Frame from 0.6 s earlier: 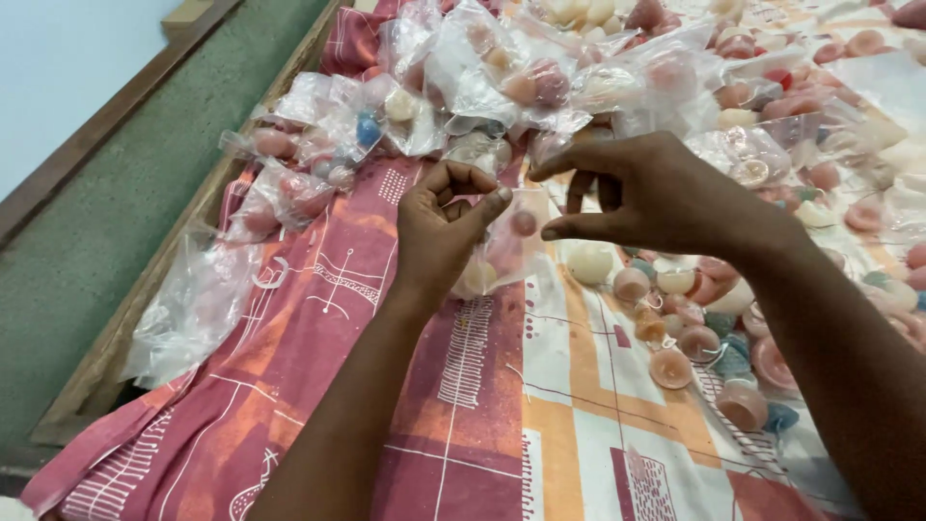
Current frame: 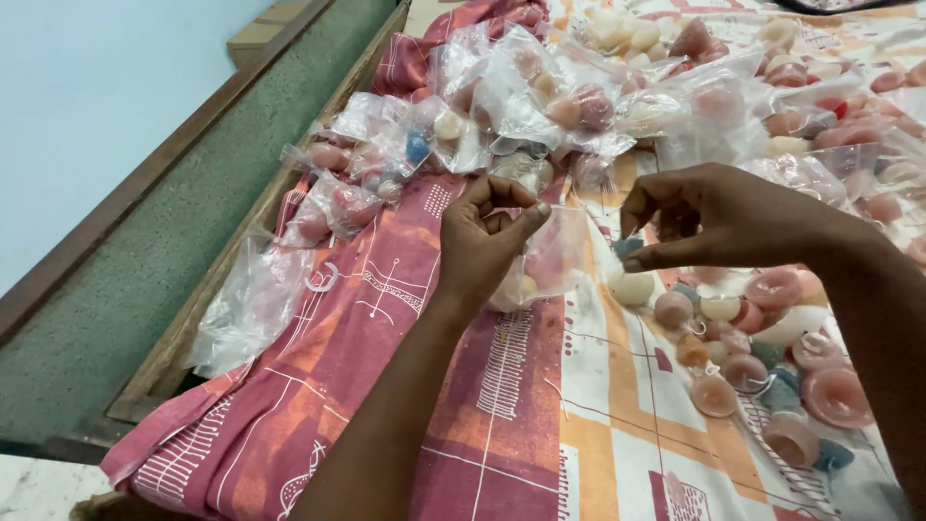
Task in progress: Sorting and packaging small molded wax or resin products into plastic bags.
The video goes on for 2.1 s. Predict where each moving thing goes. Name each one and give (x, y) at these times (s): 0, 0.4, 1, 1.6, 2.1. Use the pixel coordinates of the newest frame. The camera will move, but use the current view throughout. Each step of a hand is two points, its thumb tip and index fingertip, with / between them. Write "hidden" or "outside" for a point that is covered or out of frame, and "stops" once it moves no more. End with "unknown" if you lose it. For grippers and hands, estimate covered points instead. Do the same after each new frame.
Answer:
clear zip plastic bag: (538, 260) (519, 251) (594, 276) (571, 255) (563, 239)
small blue-green molded piece: (628, 247) (594, 269) (542, 301) (515, 303) (512, 288)
left hand: (543, 211)/(526, 205) (519, 192)/(505, 185) (533, 227)/(530, 217) (523, 213)/(523, 181) (502, 191)/(500, 190)
right hand: (632, 268)/(627, 242) (533, 309)/(525, 267) (667, 227)/(669, 220) (652, 210)/(645, 205) (649, 190)/(647, 153)

